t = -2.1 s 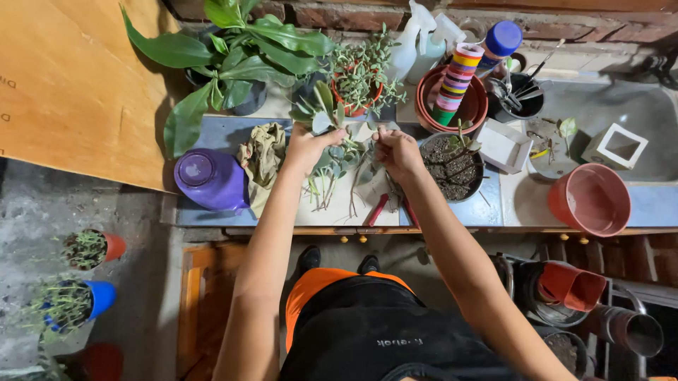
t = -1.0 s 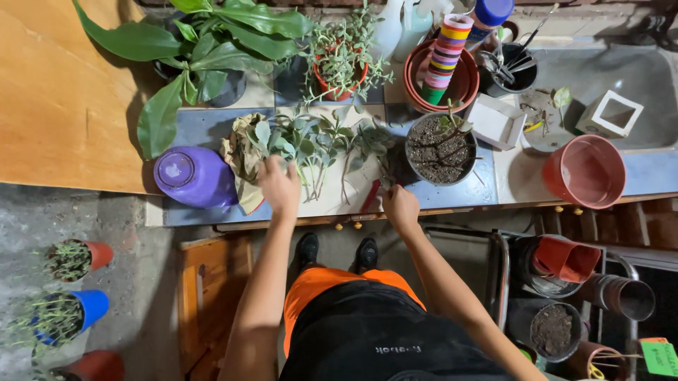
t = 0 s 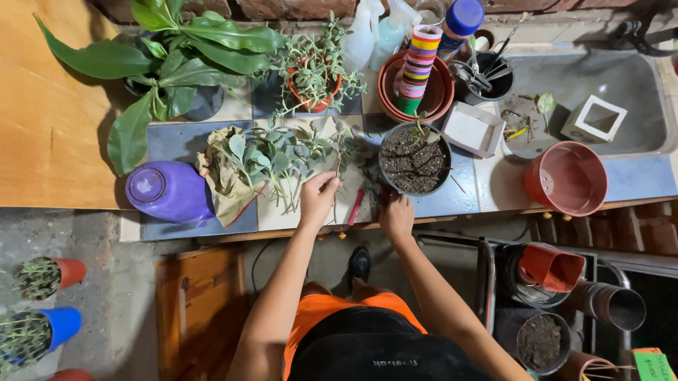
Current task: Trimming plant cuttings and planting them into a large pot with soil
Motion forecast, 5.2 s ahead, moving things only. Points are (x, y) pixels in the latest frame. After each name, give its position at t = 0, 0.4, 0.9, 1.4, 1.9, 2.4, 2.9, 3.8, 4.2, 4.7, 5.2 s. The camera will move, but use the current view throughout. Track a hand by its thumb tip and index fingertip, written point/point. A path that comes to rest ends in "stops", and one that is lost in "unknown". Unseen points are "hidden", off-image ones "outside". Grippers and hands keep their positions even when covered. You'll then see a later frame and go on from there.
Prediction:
red-handled pruning shears: (371, 197) (370, 205) (410, 244) (406, 254) (386, 281) (377, 221) (365, 215) (382, 239) (471, 209) (456, 185) (457, 186)
long-stemmed small-leaved cutting: (340, 148) (337, 147) (342, 142) (373, 154) (377, 164) (364, 167) (363, 168) (365, 183) (365, 183) (358, 190) (363, 180)
left hand: (336, 179)/(337, 174) (334, 179)/(338, 175) (338, 171)/(346, 172) (347, 180)/(349, 174) (346, 185)/(348, 182) (341, 189)/(344, 193) (344, 192)/(347, 197) (328, 190)/(333, 186) (347, 188)/(346, 185) (356, 207)/(351, 205) (365, 207)/(363, 208)
right hand: (381, 210)/(396, 195) (385, 214)/(384, 204) (410, 243)/(399, 242) (410, 270)/(392, 249) (418, 300)/(371, 292) (374, 239)/(380, 243) (364, 234)/(370, 239) (385, 257)/(392, 259) (450, 217)/(478, 223) (440, 188)/(478, 187) (415, 219)/(416, 216)

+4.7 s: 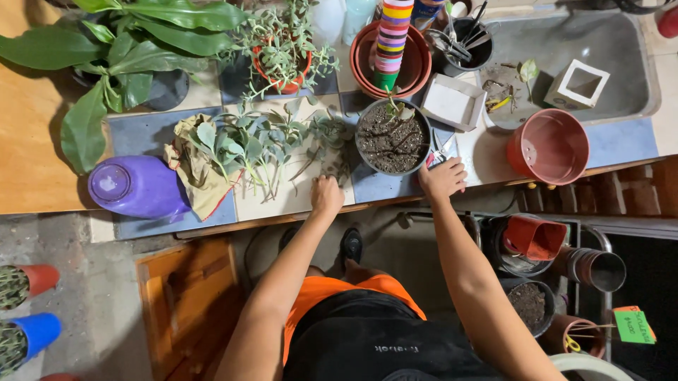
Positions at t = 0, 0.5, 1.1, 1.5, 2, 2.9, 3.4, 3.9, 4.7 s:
long-stemmed small-leaved cutting: (338, 169) (337, 158) (321, 158) (309, 153) (310, 143) (300, 144) (293, 156) (258, 141) (290, 141)
left hand: (338, 188)/(332, 186) (343, 186)/(341, 188) (331, 190)/(331, 186) (318, 176)/(314, 176) (314, 175)/(311, 162) (306, 165)/(306, 171) (300, 177)/(302, 181) (273, 155)/(274, 152) (300, 158)/(304, 155)
right hand: (421, 162)/(459, 158) (394, 195)/(395, 192) (334, 159)/(335, 146) (332, 150)/(333, 141) (334, 132)/(334, 126) (317, 142)/(321, 135) (316, 149)/(318, 146) (336, 167)/(335, 165) (301, 146)/(306, 140)

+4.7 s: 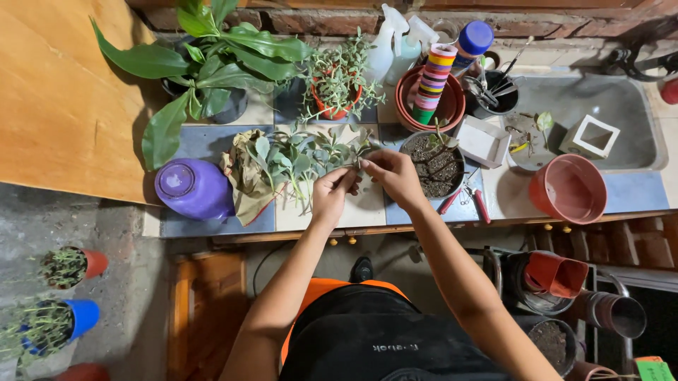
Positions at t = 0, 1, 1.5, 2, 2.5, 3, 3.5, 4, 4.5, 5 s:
long-stemmed small-leaved cutting: (356, 153) (357, 142) (368, 146) (360, 148) (365, 146) (370, 144) (370, 142) (364, 148) (360, 153) (355, 155)
right hand: (360, 160)/(363, 156) (367, 160)/(375, 144) (366, 158)/(365, 154) (361, 156)/(362, 149) (369, 149)/(369, 153) (362, 155)/(364, 153) (369, 150)/(368, 150) (368, 149)/(374, 152) (365, 148)/(364, 158) (358, 152)/(358, 159)

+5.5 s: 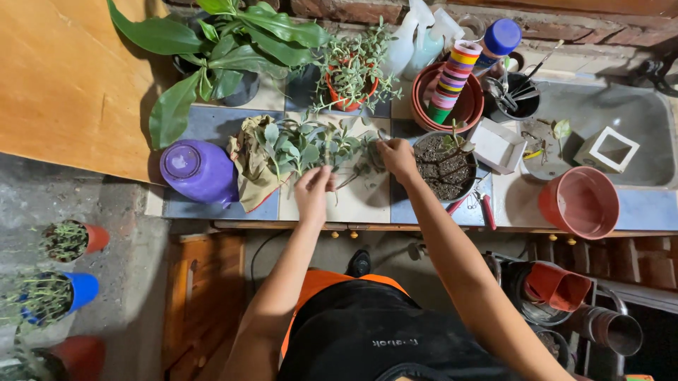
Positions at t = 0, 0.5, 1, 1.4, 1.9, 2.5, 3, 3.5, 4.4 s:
left hand: (327, 168)/(331, 168) (286, 159)/(283, 162) (301, 181)/(293, 174) (359, 220)/(358, 204) (383, 189)/(380, 171) (443, 179)/(445, 171) (458, 180)/(451, 174) (447, 175)/(453, 167) (454, 158)/(450, 123)
right hand: (379, 140)/(379, 155) (351, 217)/(361, 211) (345, 201)/(342, 187) (382, 201)/(375, 190) (417, 251)/(413, 245) (484, 206)/(498, 203) (481, 197)/(488, 195) (473, 181)/(482, 167) (486, 184)/(498, 178)

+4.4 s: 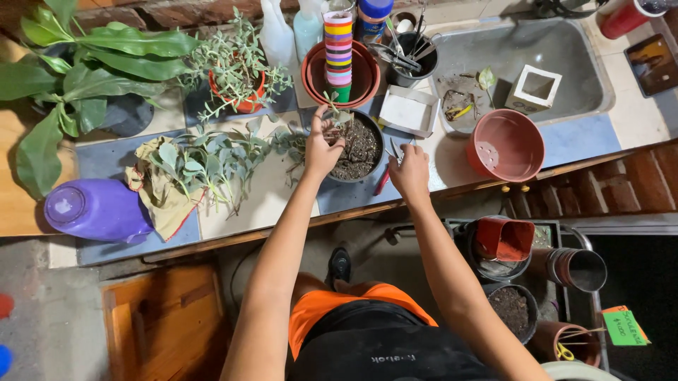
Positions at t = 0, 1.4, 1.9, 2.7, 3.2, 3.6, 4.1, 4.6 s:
red-handled pruning shears: (398, 162) (441, 173) (373, 204) (321, 178) (331, 165) (334, 156) (314, 174) (303, 209)
small leafy succulent sprig: (335, 114) (335, 114) (335, 114) (335, 114) (335, 114) (333, 114) (289, 109) (207, 118)
left hand: (340, 139)/(326, 106) (333, 173)/(336, 158) (322, 209)/(331, 202) (334, 137)/(331, 107) (344, 127)/(339, 106) (347, 129)/(341, 109) (307, 120)/(307, 104) (229, 126)/(237, 118)
right hand: (390, 157)/(402, 148) (431, 188)/(427, 180) (345, 219)/(354, 209) (300, 181)/(295, 201) (302, 164)/(299, 186) (302, 150)/(302, 169) (283, 190)/(283, 200) (286, 164)/(291, 189)

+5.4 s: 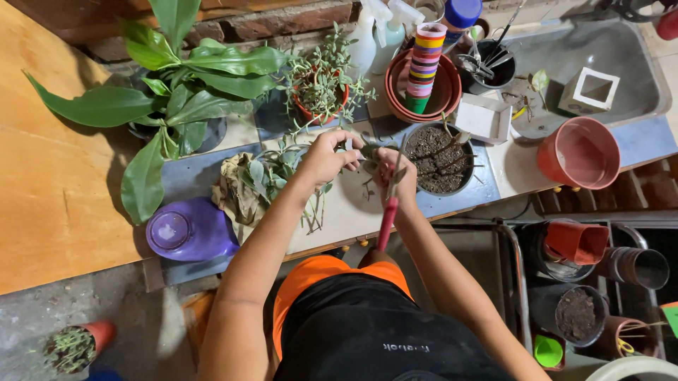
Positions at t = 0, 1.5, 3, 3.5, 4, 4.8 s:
red-handled pruning shears: (392, 194) (390, 171) (432, 186) (435, 173) (439, 166) (440, 166)
small leafy succulent sprig: (353, 151) (335, 186) (350, 201) stops
left hand: (358, 153)/(362, 145) (342, 200)/(332, 176) (446, 117)/(441, 114) (431, 112)/(424, 112) stops
right hand: (378, 152)/(375, 150) (395, 181)/(383, 208) (427, 209)/(408, 200) (421, 191)/(413, 193) (424, 178)/(417, 184) (418, 184)/(417, 189)

